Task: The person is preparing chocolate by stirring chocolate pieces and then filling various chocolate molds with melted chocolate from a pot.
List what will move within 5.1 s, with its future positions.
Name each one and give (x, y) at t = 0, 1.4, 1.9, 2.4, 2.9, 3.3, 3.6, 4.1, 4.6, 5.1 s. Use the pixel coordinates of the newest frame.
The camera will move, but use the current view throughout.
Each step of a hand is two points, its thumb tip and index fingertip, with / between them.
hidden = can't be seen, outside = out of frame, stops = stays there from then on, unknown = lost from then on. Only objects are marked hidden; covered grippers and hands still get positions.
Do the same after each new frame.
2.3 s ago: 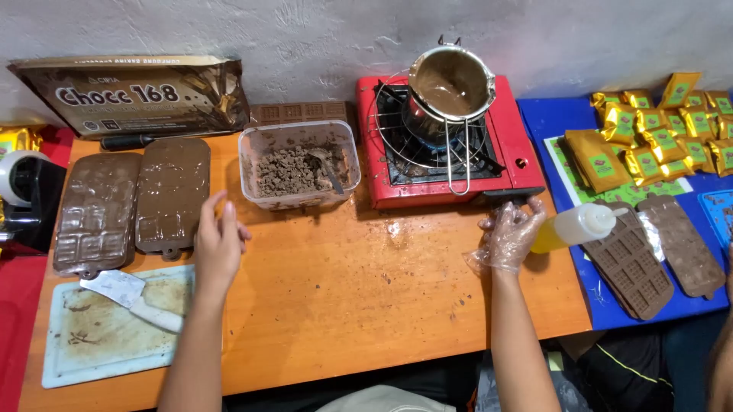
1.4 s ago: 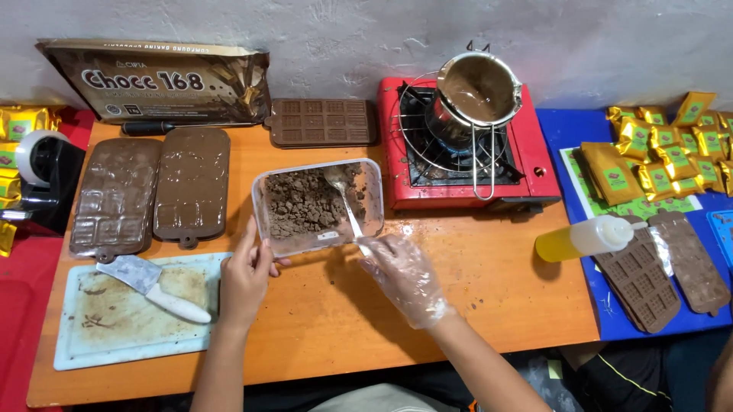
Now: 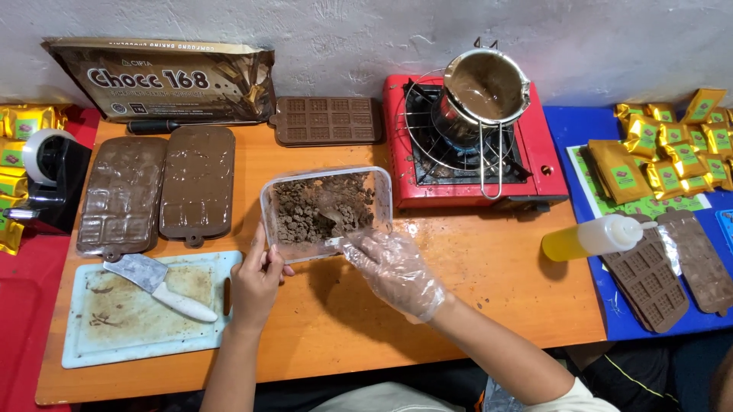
metal spoon: (339, 227) (329, 243) (330, 244) (321, 248) (312, 241) (310, 243) (331, 243) (368, 237) (361, 238) (336, 241)
right hand: (352, 255)/(341, 248) (349, 274)/(353, 267) (346, 254)/(346, 250) (337, 264)/(334, 256) (327, 249)/(323, 246) (327, 252)/(323, 250) (350, 260)/(346, 256) (388, 246)/(388, 246) (372, 242)/(370, 243) (357, 255)/(350, 251)

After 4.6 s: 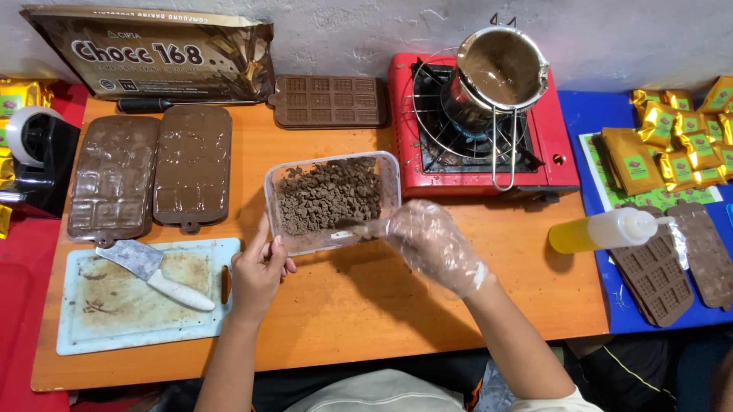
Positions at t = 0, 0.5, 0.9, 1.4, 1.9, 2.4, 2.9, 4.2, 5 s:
metal spoon: (364, 229) (338, 232) (359, 198) (381, 227) (380, 209) (352, 231) (334, 232) (315, 232) (316, 216)
right hand: (376, 234)/(374, 235) (361, 248)/(353, 243) (375, 223)/(370, 220) (399, 250)/(391, 241) (393, 228)/(392, 226) (371, 250)/(370, 258) (344, 244)/(345, 243) (340, 251)/(341, 248) (335, 232)/(337, 227)

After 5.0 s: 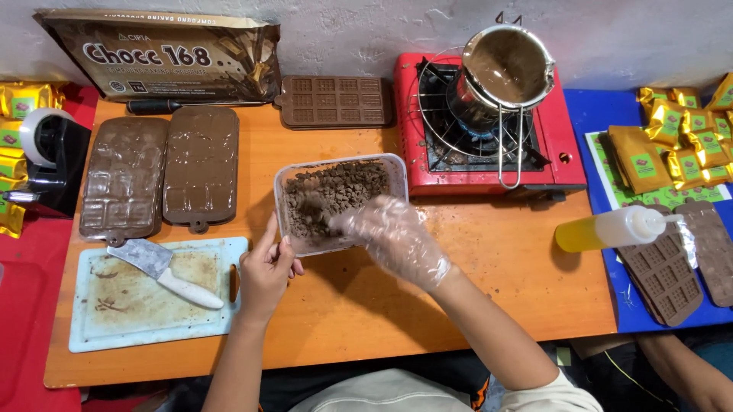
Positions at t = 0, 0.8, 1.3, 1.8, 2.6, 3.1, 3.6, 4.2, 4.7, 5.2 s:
metal spoon: (324, 213) (343, 234) (342, 219) (381, 209) (334, 233) (325, 219) (342, 194) (383, 187) (366, 188) (331, 222)
right hand: (344, 229)/(345, 224) (364, 248)/(357, 245) (365, 231)/(355, 226) (381, 228)/(382, 224) (356, 241)/(354, 238) (349, 235)/(342, 230) (360, 214)/(352, 206) (393, 219)/(385, 210) (380, 212)/(369, 206) (357, 235)/(339, 229)

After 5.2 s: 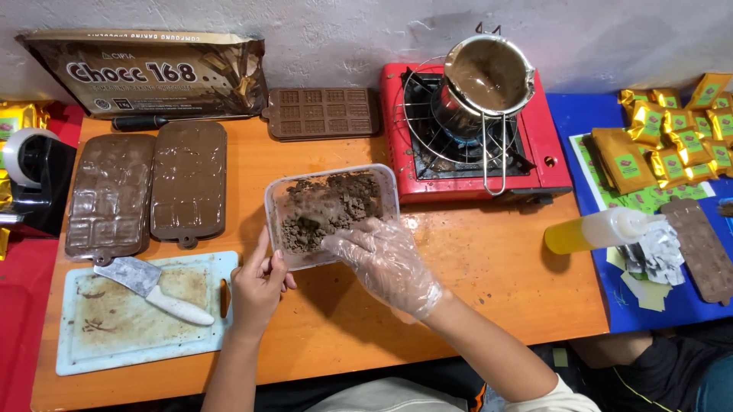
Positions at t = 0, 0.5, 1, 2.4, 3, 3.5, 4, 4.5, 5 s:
metal spoon: (318, 236) (311, 234) (320, 218) (352, 240) (375, 235) (360, 219) (320, 251) (303, 249) (318, 249)
right hand: (345, 248)/(326, 242) (349, 248)/(318, 238) (350, 228)/(324, 215) (379, 248)/(367, 233) (381, 243)/(395, 254) (370, 235)/(376, 235) (338, 253)/(352, 254) (313, 256)/(322, 254) (334, 259)/(326, 250)

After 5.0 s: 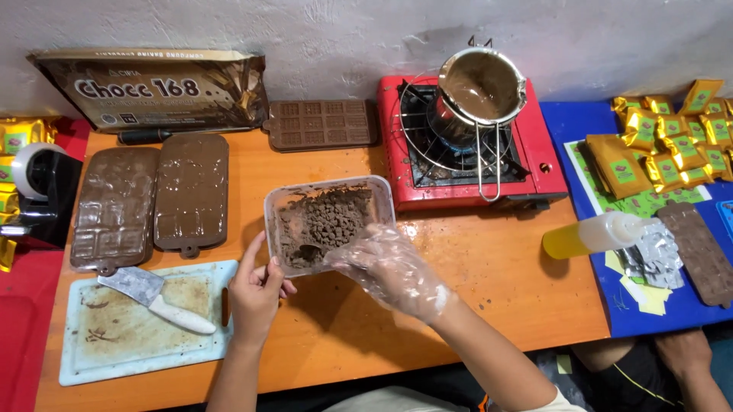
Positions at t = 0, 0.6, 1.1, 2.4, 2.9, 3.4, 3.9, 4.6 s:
metal spoon: (317, 256) (308, 256) (317, 231) (328, 230) (329, 224) (327, 218) (347, 212) (333, 254)
right hand: (333, 266)/(325, 257) (325, 265)/(317, 259) (330, 238)/(323, 237) (344, 240)/(341, 237) (339, 229)/(347, 239) (331, 234)/(341, 234) (349, 253)/(344, 250) (352, 258)/(340, 261)

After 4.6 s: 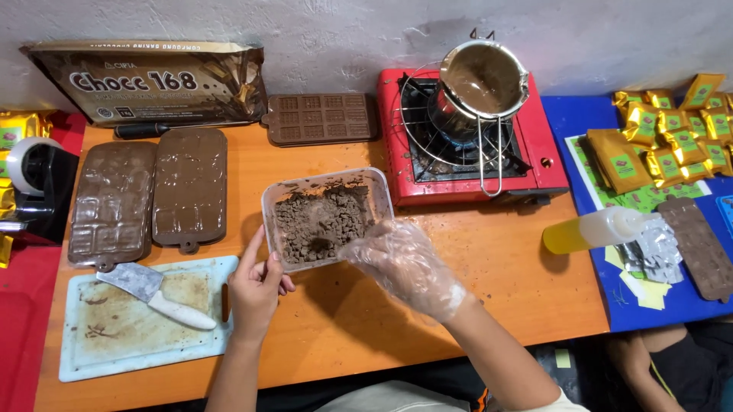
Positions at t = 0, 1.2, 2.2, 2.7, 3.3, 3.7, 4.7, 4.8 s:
metal spoon: (334, 248) (359, 233) (325, 213) (303, 231) (365, 210) (355, 209) (356, 200) (343, 210)
right hand: (354, 252)/(342, 256) (376, 241)/(376, 240) (338, 226)/(337, 222) (314, 242)/(312, 237) (375, 221)/(370, 219) (362, 218)/(360, 221) (367, 213)/(365, 211) (355, 223)/(356, 224)

